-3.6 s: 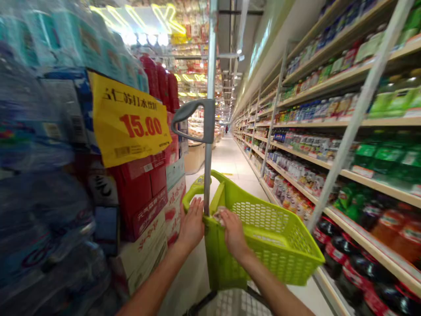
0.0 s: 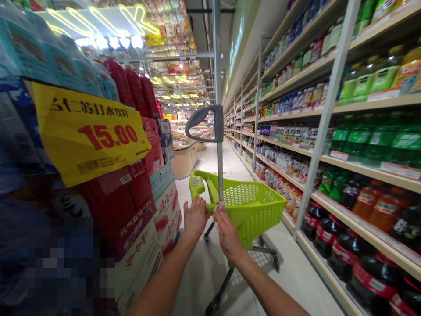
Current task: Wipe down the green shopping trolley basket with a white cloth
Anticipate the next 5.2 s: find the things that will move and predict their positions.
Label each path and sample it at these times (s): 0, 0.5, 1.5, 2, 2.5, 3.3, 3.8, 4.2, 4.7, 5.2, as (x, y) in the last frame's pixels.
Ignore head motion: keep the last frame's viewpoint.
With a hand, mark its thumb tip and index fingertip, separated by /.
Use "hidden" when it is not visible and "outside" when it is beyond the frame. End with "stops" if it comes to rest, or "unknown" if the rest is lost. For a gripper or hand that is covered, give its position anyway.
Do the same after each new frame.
green shopping trolley: (240, 209) (231, 206) (220, 211) (219, 210) (220, 210) (226, 212) stops
white cloth: (219, 208) (247, 211) (235, 213) (236, 209) (237, 206) (199, 203) (191, 203) (183, 201) (210, 205) (224, 206)
left hand: (208, 210)/(207, 202) (232, 226)/(229, 207) (229, 223)/(236, 213) (235, 215)/(241, 208) (235, 215)/(239, 205) (197, 208)/(199, 198) (189, 206)/(190, 198) (183, 203)/(183, 196) (207, 210)/(212, 199) (219, 212)/(225, 200)
right hand: (219, 223)/(213, 211) (248, 214)/(241, 207) (244, 206)/(247, 193) (241, 205)/(240, 193) (238, 210)/(239, 197) (250, 219)/(247, 210) (250, 220)/(246, 211) (255, 221)/(249, 212) (256, 222)/(252, 209) (259, 224)/(261, 206)

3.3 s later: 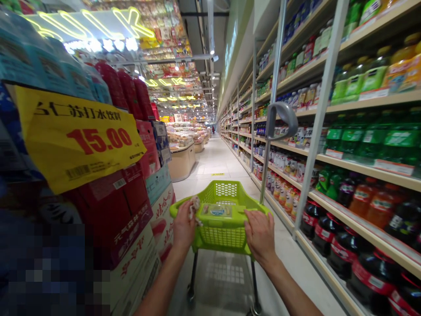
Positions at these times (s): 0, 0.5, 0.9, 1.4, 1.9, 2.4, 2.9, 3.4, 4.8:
white cloth: (195, 206) (187, 206) (179, 205) (207, 208) (221, 209) (240, 211) (239, 210) (220, 211) (243, 211)
left hand: (193, 212)/(195, 202) (184, 210)/(186, 201) (179, 206)/(179, 200) (203, 213)/(208, 202) (216, 214)/(221, 203) (238, 219)/(244, 207) (233, 219)/(240, 209) (215, 219)/(222, 207) (237, 226)/(244, 214)
right hand: (247, 222)/(243, 212) (247, 223)/(243, 213) (252, 223)/(246, 214) (253, 224)/(249, 211) (255, 226)/(258, 207) (274, 215)/(275, 200) (276, 220)/(279, 203) (263, 221)/(264, 203) (255, 228)/(255, 211)

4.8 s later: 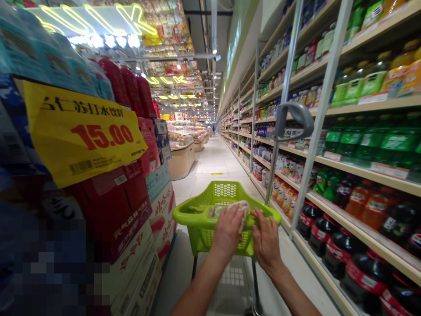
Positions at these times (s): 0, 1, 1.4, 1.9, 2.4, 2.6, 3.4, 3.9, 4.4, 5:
green shopping trolley: (224, 217) (223, 218) (225, 219) (226, 219) (226, 220) (224, 220) (225, 221) (224, 219) (225, 229) (220, 237)
white cloth: (242, 209) (248, 211) (235, 209) (234, 210) (216, 206) (250, 213) (197, 213) (196, 217) (241, 224) (244, 233)
left hand: (236, 224)/(243, 212) (246, 225)/(253, 214) (230, 222)/(238, 210) (229, 223)/(236, 211) (213, 220)/(218, 208) (249, 227)/(255, 216) (195, 218)/(200, 206) (192, 210)/(195, 211) (245, 243)/(251, 233) (237, 244)/(243, 231)
right hand: (254, 226)/(254, 209) (254, 228)/(256, 210) (256, 228)/(257, 210) (255, 228)/(256, 211) (253, 228)/(253, 212) (255, 230)/(253, 213) (254, 231)/(253, 214) (248, 231)/(246, 216) (259, 230)/(248, 219) (284, 236)/(273, 224)

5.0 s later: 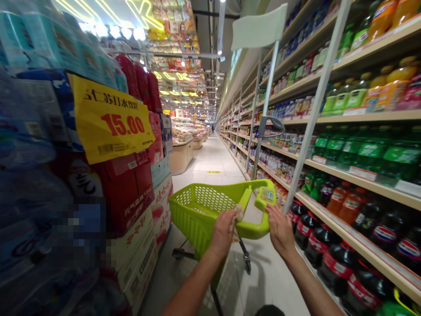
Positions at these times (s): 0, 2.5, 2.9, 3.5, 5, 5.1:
green shopping trolley: (217, 218) (227, 221) (227, 219) (228, 217) stops
white cloth: (237, 215) (177, 216) (177, 215) (280, 211) (208, 221) (199, 222)
left hand: (231, 223)/(236, 213) (177, 229)/(183, 214) (183, 222)/(184, 212) (224, 229)/(222, 214) (185, 232)/(195, 217) (181, 232)/(191, 217)
right hand: (270, 217)/(261, 210) (248, 223)/(245, 214) (246, 223)/(242, 214) (276, 221)/(275, 207) (213, 235)/(206, 232) (204, 237)/(198, 235)

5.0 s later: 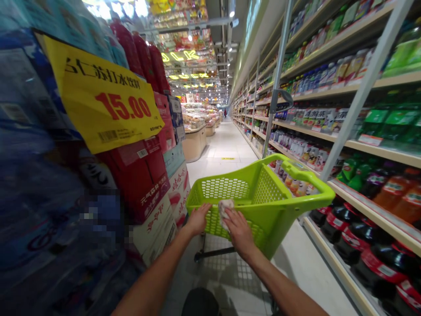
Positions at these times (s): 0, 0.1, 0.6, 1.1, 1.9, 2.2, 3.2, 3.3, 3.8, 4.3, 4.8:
white cloth: (226, 211) (216, 211) (199, 224) (211, 229) (219, 231) (222, 243) (240, 215) (245, 228) (260, 232) (279, 219) (309, 210)
left hand: (201, 220)/(211, 205) (197, 220)/(206, 205) (187, 222)/(197, 207) (193, 220)/(199, 208) (224, 232)/(223, 230) (224, 234)/(228, 238) (219, 224)/(223, 205) (220, 225)/(224, 206) (233, 225)/(236, 206) (246, 227)/(249, 205) (250, 226)/(252, 204)
right hand: (231, 226)/(223, 222) (221, 227)/(215, 225) (198, 236)/(196, 236) (218, 237)/(214, 238) (223, 257)/(217, 234) (228, 251)/(219, 235) (239, 230)/(233, 225) (244, 238)/(238, 233) (263, 237)/(252, 230) (286, 232)/(273, 221) (318, 225)/(306, 208)

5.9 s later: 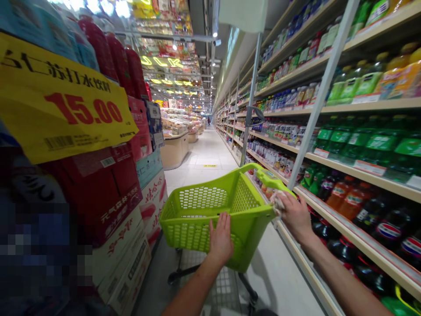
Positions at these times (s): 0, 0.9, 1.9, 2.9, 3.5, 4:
green shopping trolley: (220, 215) (222, 216) (230, 216) (239, 222) (238, 242) (241, 239)
white cloth: (278, 203) (242, 212) (236, 218) (230, 240) (234, 273) (262, 261)
left hand: (228, 240)/(228, 215) (215, 241)/(215, 217) (208, 245)/(209, 221) (212, 283)/(212, 254) (203, 303)/(210, 269) (209, 298)/(216, 262)
right hand: (275, 206)/(271, 196) (249, 215)/(241, 208) (247, 220)/(238, 213) (237, 244)/(228, 232) (245, 285)/(230, 268) (272, 274)/(259, 255)

